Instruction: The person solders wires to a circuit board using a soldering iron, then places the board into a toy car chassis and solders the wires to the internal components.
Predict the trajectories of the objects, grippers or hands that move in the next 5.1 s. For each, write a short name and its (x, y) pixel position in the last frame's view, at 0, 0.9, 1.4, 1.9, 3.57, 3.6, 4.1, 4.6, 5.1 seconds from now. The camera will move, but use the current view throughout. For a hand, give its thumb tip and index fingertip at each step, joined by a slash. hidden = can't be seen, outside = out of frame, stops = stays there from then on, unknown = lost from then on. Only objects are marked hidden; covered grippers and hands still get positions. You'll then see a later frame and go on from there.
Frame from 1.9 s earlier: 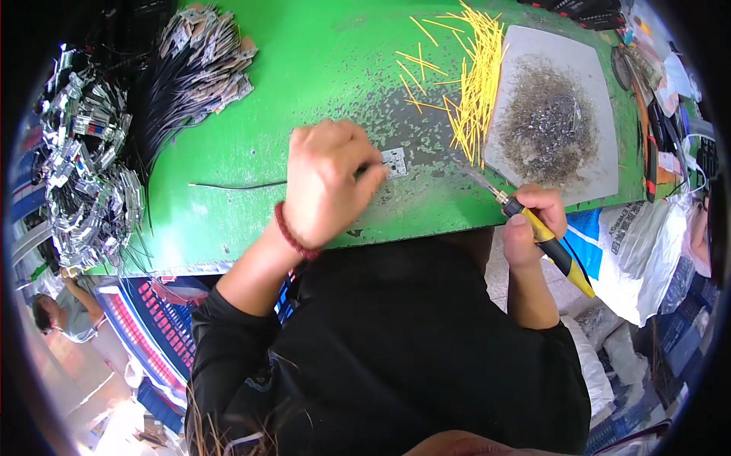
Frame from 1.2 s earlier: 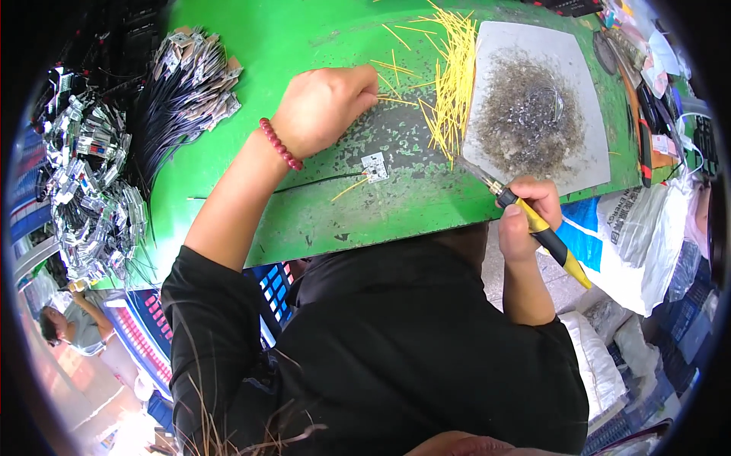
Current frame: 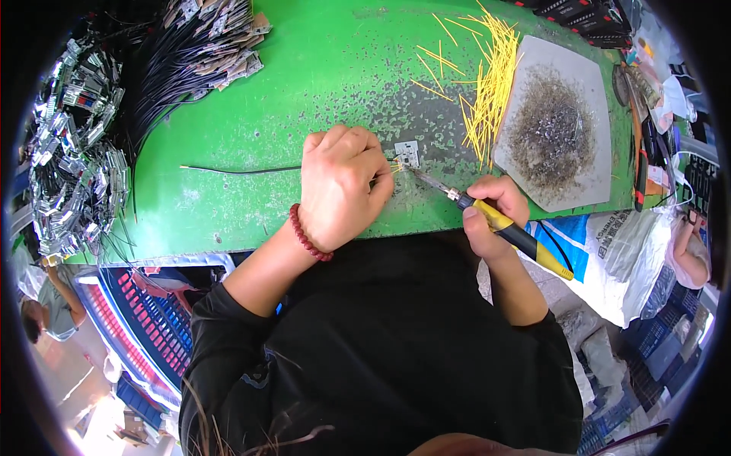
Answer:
yellow and black soldering iron: (498, 222) (478, 195) (479, 191) (484, 191) (450, 163) (445, 164) (450, 174) (468, 175) (475, 180)
chrome toy part with black wires: hidden hidden hidden hidden (208, 99) (206, 108) (212, 128) (209, 122) (207, 122)
short yellow wire: (395, 170) (377, 180) (377, 180) (377, 180) (377, 180) (377, 180) hidden hidden hidden
left hand: (381, 172)/(377, 174) (293, 144)/(286, 140) (90, 143)/(78, 135) unknown
right hand: (461, 210)/(474, 194) (445, 160)/(448, 131) (449, 155)/(449, 129) (455, 156)/(454, 133) (446, 142)/(429, 122) (437, 143)/(420, 124) (413, 148)/(412, 127) (432, 152)/(437, 124) (436, 154)/(453, 127)

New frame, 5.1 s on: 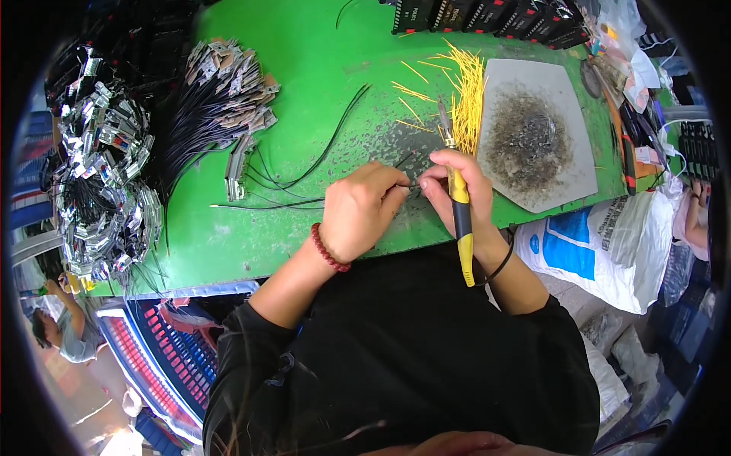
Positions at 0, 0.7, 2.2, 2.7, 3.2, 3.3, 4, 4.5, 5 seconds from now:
yellow and black soldering iron: (459, 196) (471, 211) (549, 215) (500, 225) (493, 224) stops
right hand: (425, 180)/(434, 155) (440, 186)/(443, 162) (522, 198)/(530, 183) (462, 211)/(472, 199) stops

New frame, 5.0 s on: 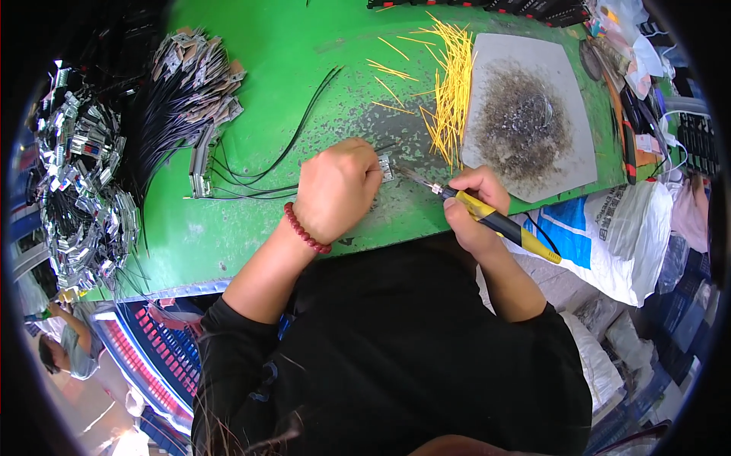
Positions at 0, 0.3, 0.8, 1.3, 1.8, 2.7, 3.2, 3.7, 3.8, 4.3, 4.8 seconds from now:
yellow and black soldering iron: (482, 213) (487, 213) (494, 221) (493, 213) (484, 221) (481, 217) (500, 216) (480, 188) (462, 171) (471, 187) (468, 195)
right hand: (443, 199)/(454, 187) (447, 197)/(459, 184) (450, 179)/(443, 143) (467, 192)/(458, 164) (446, 205)/(457, 196) (441, 198)/(453, 192) (462, 197)/(476, 187) (441, 153)/(438, 124) (412, 148)/(423, 109) (420, 162)/(441, 132) (417, 170)/(430, 139)

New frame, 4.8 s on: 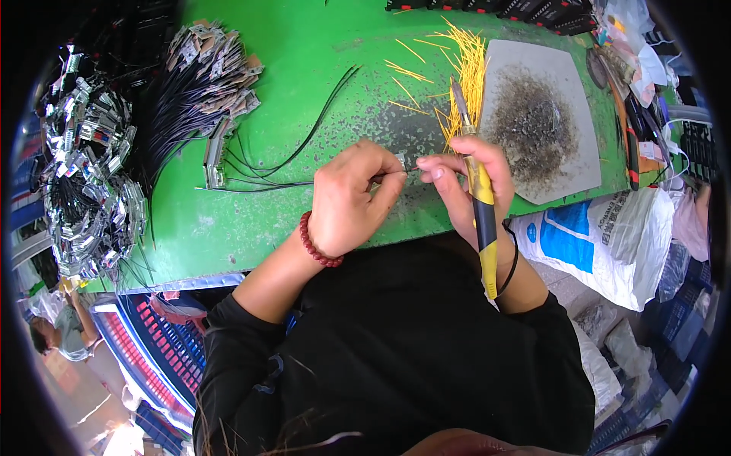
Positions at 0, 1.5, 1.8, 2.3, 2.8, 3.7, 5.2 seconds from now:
yellow and black soldering iron: (481, 194) (588, 197) (587, 182) (587, 191) (507, 213) stops
left hand: (397, 174)/(390, 172) (380, 169)/(381, 169) (380, 169)/(381, 169) (380, 169)/(381, 169) (387, 164)/(385, 164) (389, 164)/(385, 165) (389, 156)/(381, 154)
right hand: (433, 169)/(446, 139) (574, 165)/(579, 164) (564, 146)/(569, 149) (571, 156)/(574, 157) (472, 200)/(486, 188) (463, 191)/(476, 182) (469, 193)/(482, 183)

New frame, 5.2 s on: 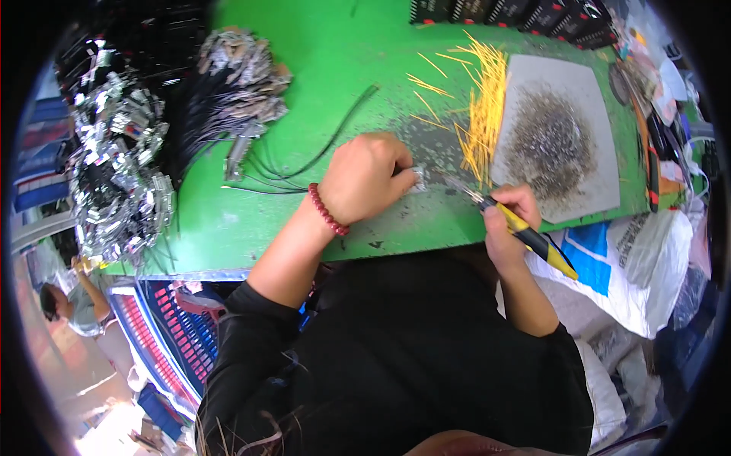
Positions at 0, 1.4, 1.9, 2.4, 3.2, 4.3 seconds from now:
yellow and black soldering iron: (516, 226) (472, 179) (472, 191) (479, 198) (465, 192) (559, 234)
left hand: (406, 168)/(398, 165) (407, 172)/(401, 166) (409, 178)/(403, 172) (405, 178)/(400, 174) (398, 190)/(393, 187) (401, 187)/(400, 182)
right hand: (482, 208)/(496, 199) (425, 168)/(444, 134) (425, 172)/(446, 136) (436, 176)/(454, 147) (443, 181)/(427, 161) (550, 210)/(540, 182)

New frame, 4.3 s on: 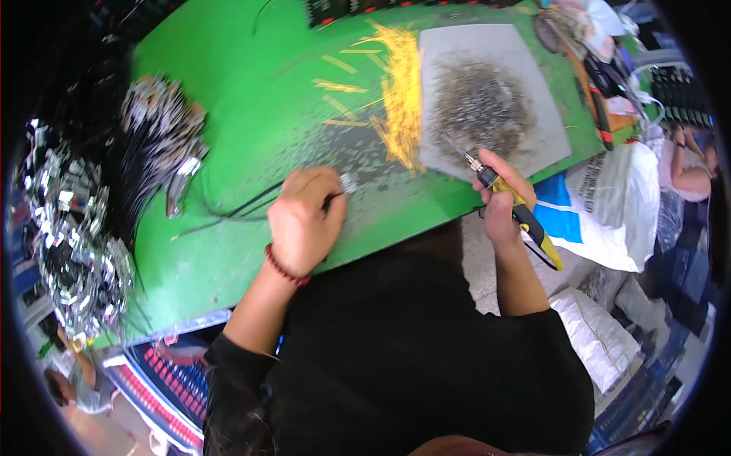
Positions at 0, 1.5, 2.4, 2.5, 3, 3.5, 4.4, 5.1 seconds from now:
yellow and black soldering iron: (512, 203) (459, 219) (449, 215) (454, 218) (453, 216) (454, 215) (451, 213) (459, 210)
right hand: (495, 181)/(479, 155) (420, 209)/(430, 197) (406, 209)/(417, 196) (411, 208)/(422, 195) (412, 209)/(424, 196) (414, 205)/(423, 195) (411, 205)/(421, 194) (420, 203)/(430, 190)

